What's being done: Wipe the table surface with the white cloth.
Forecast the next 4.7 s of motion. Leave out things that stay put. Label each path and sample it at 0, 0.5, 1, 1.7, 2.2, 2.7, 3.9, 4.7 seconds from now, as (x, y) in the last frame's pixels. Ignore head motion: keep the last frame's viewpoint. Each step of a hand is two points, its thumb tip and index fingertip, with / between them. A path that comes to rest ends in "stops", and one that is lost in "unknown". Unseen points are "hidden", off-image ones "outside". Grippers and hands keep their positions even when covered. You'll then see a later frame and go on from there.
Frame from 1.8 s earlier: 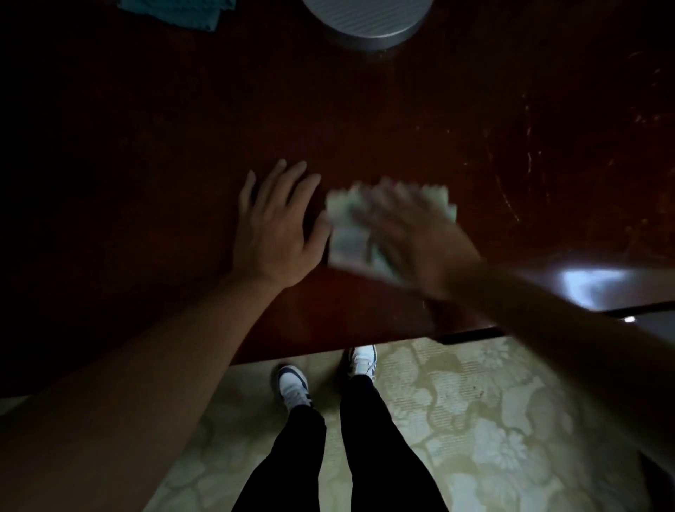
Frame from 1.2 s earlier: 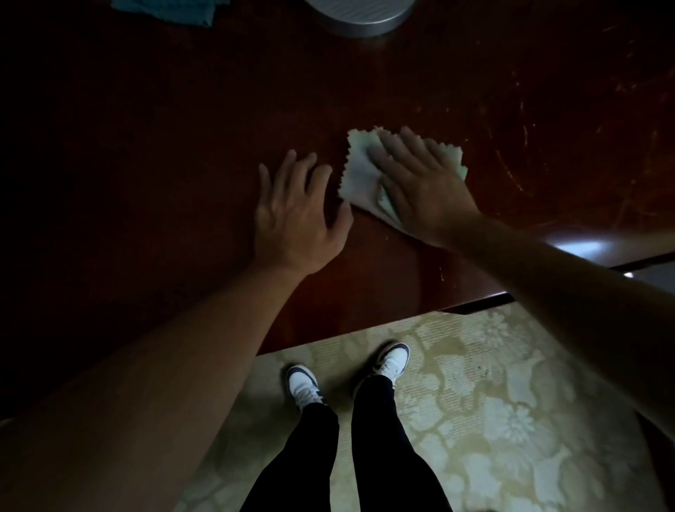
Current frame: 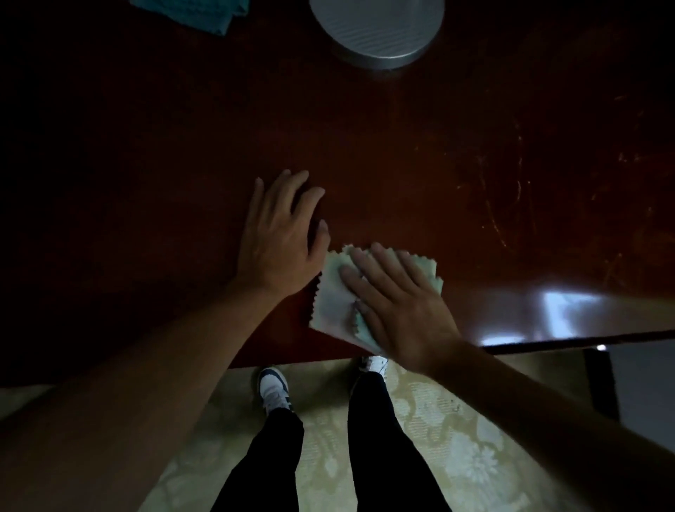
white cloth with zigzag edges: (371, 296) (425, 168) (451, 158) (412, 106) (474, 72) (507, 68) (488, 190) (513, 158)
left hand: (322, 220)/(314, 189) (385, 141)/(373, 118) (415, 124)/(388, 100) (390, 106)/(367, 88) (422, 134)/(418, 100) (452, 125)/(436, 105) (411, 186)/(392, 159) (415, 184)/(391, 154)
right hand: (359, 304)/(347, 265) (396, 187)/(389, 150) (439, 171)/(421, 146) (388, 108)/(387, 87) (460, 68)/(458, 40) (495, 65)/(485, 37) (475, 194)/(458, 164) (494, 157)/(492, 124)

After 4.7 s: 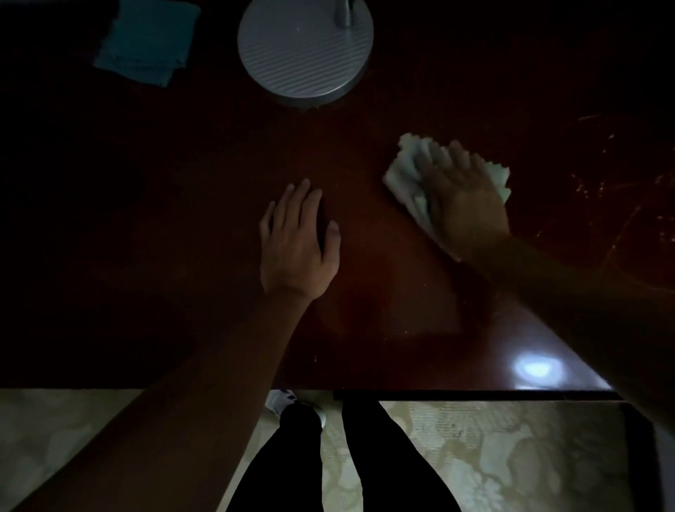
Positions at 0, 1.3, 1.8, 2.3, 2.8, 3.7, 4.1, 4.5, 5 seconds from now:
white cloth with zigzag edges: (445, 190) (408, 181) (372, 191) (389, 275) (314, 360) (317, 325) (293, 313) (195, 301) (194, 339)
left hand: (331, 221)/(313, 190) (329, 226)/(315, 195) (304, 249)/(299, 215) (302, 279)/(301, 247) (299, 278)/(300, 247) (253, 333)/(263, 304) (199, 323)/(203, 294) (77, 307)/(78, 282) (111, 310)/(127, 282)
right hand: (423, 190)/(424, 154) (386, 177)/(384, 147) (347, 192)/(350, 161) (368, 288)/(375, 244) (299, 357)/(296, 321) (293, 326)/(303, 287) (260, 308)/(282, 278) (169, 304)/(174, 268) (165, 345)/(160, 315)

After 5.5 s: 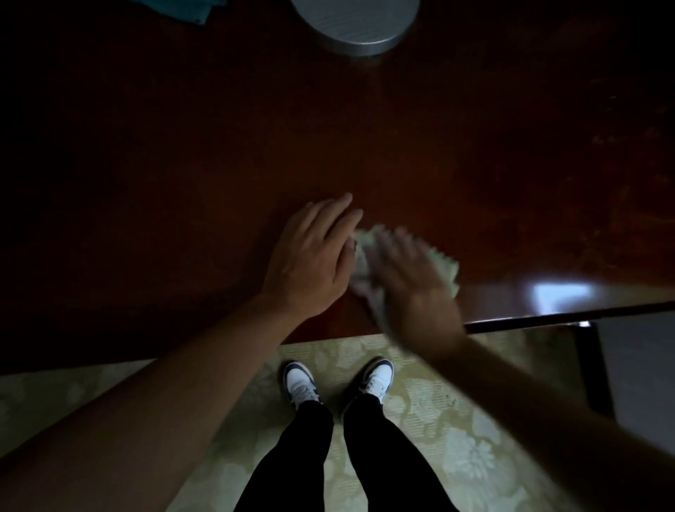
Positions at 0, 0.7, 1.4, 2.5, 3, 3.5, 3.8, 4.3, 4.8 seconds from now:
white cloth with zigzag edges: (401, 277) (539, 180) (503, 162) (522, 74) (479, 60) (472, 83) (485, 164) (493, 175) (464, 172)
left hand: (348, 237)/(352, 209) (455, 194)/(449, 169) (451, 192)/(439, 160) (476, 124)/(471, 104) (479, 121)/(465, 108) (468, 134)/(462, 121) (434, 166)/(428, 149) (436, 170)/(429, 147) (420, 184)/(418, 149)
right hand: (375, 273)/(374, 245) (534, 179)/(526, 147) (490, 158)/(484, 127) (516, 66)/(496, 54) (471, 51)/(447, 45) (469, 83)/(446, 61) (464, 168)/(443, 150) (479, 173)/(454, 156) (445, 172)/(427, 154)

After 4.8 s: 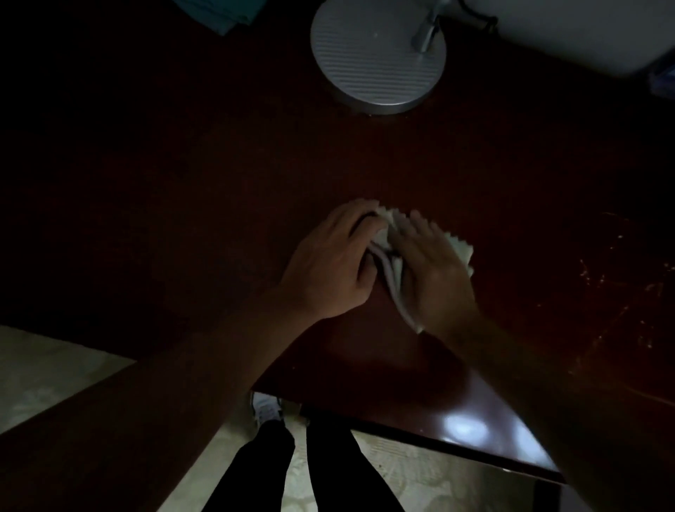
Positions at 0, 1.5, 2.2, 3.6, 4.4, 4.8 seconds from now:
white cloth with zigzag edges: (420, 261) (301, 330) (196, 285) (533, 390) (461, 422) (444, 420)
left hand: (368, 256)/(378, 221) (208, 316)/(219, 285) (154, 318)/(153, 281) (510, 321)/(508, 293) (528, 339)/(524, 302) (516, 331)/(519, 302)
right hand: (399, 254)/(392, 229) (275, 327)/(282, 290) (160, 286)/(164, 248) (502, 367)/(531, 335) (435, 393)/(438, 372) (429, 406)/(429, 375)

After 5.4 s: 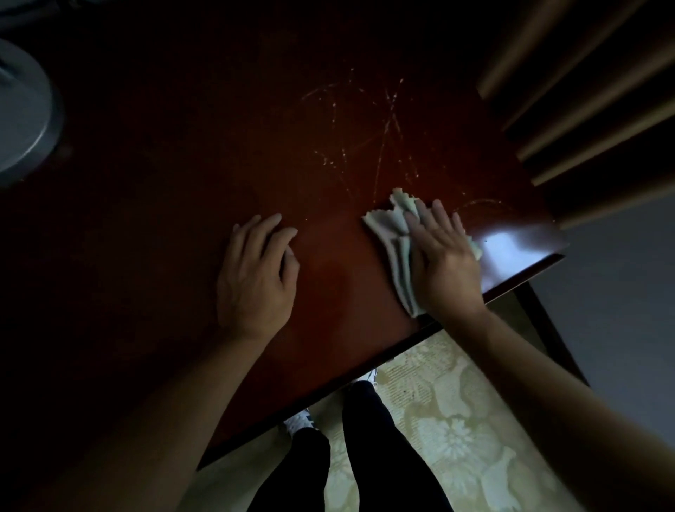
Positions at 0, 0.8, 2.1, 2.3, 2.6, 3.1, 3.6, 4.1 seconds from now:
white cloth with zigzag edges: (420, 248) (511, 213) (397, 313) (411, 250) (320, 269) (340, 218) (340, 198) (397, 164)
left hand: (285, 246)/(287, 231) (411, 257)/(417, 227) (351, 264)/(360, 245) (297, 253)/(302, 224) (264, 215)/(268, 185) (268, 218)/(272, 187) (277, 221)/(270, 188) (312, 190)/(304, 155)
right hand: (412, 238)/(412, 210) (501, 204)/(503, 178) (373, 301)/(374, 269) (390, 241)/(411, 217) (298, 258)/(305, 226) (324, 211)/(335, 181) (321, 192)/(330, 161) (381, 155)/(392, 133)

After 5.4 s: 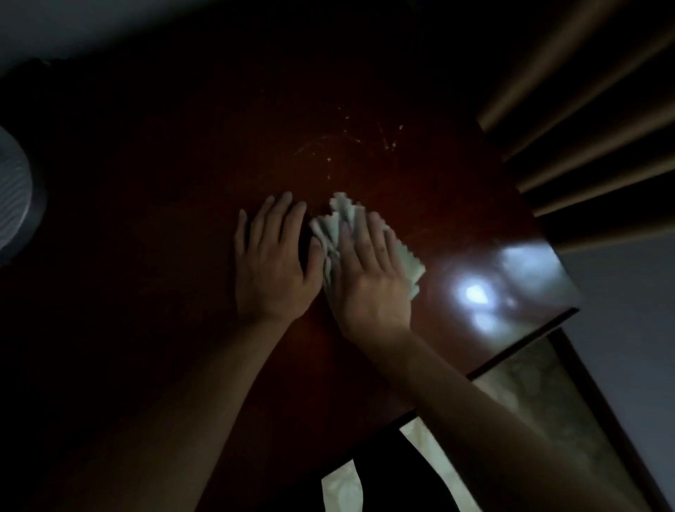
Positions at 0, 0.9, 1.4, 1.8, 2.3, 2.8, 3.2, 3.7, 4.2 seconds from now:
white cloth with zigzag edges: (364, 259) (454, 312) (488, 257) (458, 302) (355, 289) (412, 212) (371, 213) (332, 225) (424, 235)
left hand: (313, 235)/(296, 204) (413, 293)/(410, 260) (412, 292)/(407, 258) (410, 292)/(410, 260) (280, 283)/(278, 245) (262, 256)/(260, 226) (262, 247)/(254, 219) (263, 248)/(254, 221) (296, 247)/(289, 214)
right hand: (335, 261)/(350, 223) (429, 306)/(439, 270) (467, 248)/(477, 218) (435, 293)/(444, 258) (329, 286)/(349, 247) (393, 202)/(412, 172) (343, 209)/(359, 180) (302, 222)/(323, 191) (400, 225)/(415, 193)

